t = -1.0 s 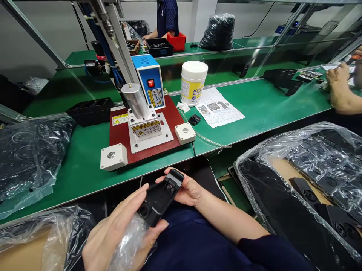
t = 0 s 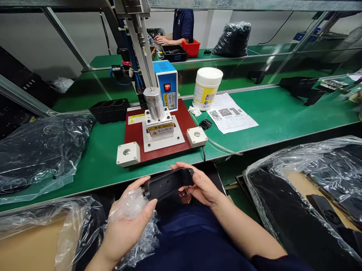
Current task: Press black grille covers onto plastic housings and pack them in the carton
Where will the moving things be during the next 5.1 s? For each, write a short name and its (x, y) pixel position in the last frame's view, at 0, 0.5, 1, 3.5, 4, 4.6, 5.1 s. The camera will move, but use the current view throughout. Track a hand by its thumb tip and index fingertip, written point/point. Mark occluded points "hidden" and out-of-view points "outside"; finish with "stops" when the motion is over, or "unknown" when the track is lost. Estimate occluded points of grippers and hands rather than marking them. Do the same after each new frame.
black ribbed plastic housing: (169, 184) (168, 192) (165, 175) (142, 89) stops
crumpled clear plastic wrap: (136, 224) (134, 231) (126, 212) (26, 184) (30, 186) (46, 201) (62, 216)
thin black rubber ring: hidden hidden hidden hidden hidden (44, 187) (72, 185)
left hand: (153, 196)/(148, 177) (152, 209)/(151, 189) (150, 191)/(144, 169) (35, 181)/(25, 186) (32, 186)/(28, 185) (45, 195)/(51, 188) (69, 199)/(78, 196)
right hand: (193, 174)/(178, 164) (179, 172)/(170, 177) (177, 190)/(177, 153) unknown

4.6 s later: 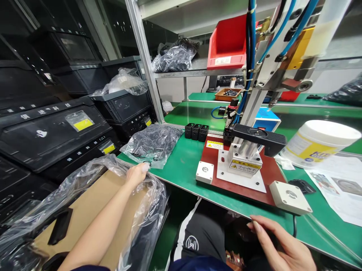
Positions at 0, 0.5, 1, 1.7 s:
crumpled clear plastic wrap: (143, 173) (162, 192) (213, 201) (194, 183)
thin black rubber ring: (147, 164) (172, 175) (276, 149) hidden
left hand: (145, 169)/(148, 166) (168, 184)/(170, 185) (228, 189)/(235, 182) (205, 181)/(207, 174)
right hand: (257, 228)/(253, 220) (230, 213)/(223, 206) (284, 161)/(270, 153) (251, 141)/(245, 133)

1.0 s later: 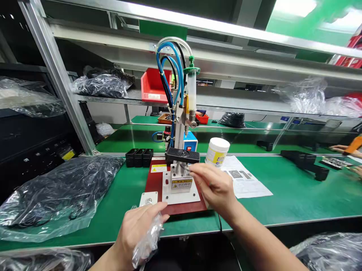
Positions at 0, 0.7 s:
crumpled clear plastic wrap: (148, 241) (129, 228)
left hand: (163, 216)/(167, 206) (143, 216)/(145, 208)
right hand: (193, 175)/(186, 171) (179, 161)/(175, 154)

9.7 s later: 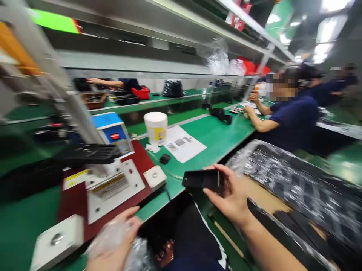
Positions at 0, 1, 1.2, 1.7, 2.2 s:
black plastic cover: (203, 180) (78, 145) (79, 144) stops
crumpled clear plastic wrap: (120, 245) (23, 175) (22, 175) (38, 171) (51, 170)
left hand: (136, 224)/(133, 210) (55, 141)/(73, 132) (50, 139)/(75, 131) (54, 137)/(71, 140) (56, 139)/(76, 141)
right hand: (206, 189)/(214, 168) (88, 149)/(84, 150) (87, 150)/(82, 152) (89, 148)/(82, 153) (91, 143)/(81, 152)

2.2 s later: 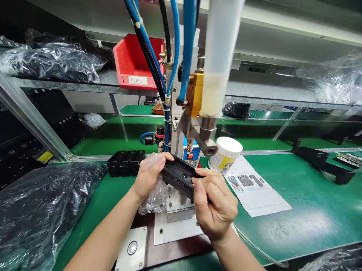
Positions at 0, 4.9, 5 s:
black ribbed plastic housing: (182, 183) (96, 172) (96, 172)
black plastic cover: (183, 174) (98, 164) (98, 164)

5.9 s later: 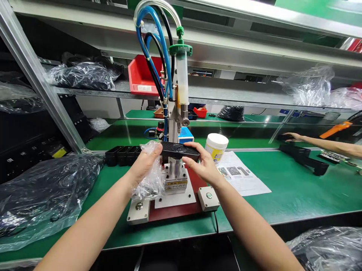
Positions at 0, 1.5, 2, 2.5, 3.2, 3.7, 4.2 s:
black ribbed plastic housing: (179, 151) (174, 158) (169, 158) stops
crumpled clear plastic wrap: (150, 175) (147, 187) (17, 247) (50, 247) (120, 248) (115, 241) (121, 238)
left hand: (165, 144)/(166, 146) (156, 162)/(154, 156) (41, 221)/(29, 230) unknown
right hand: (184, 159)/(184, 146) (188, 162)/(193, 144) unknown

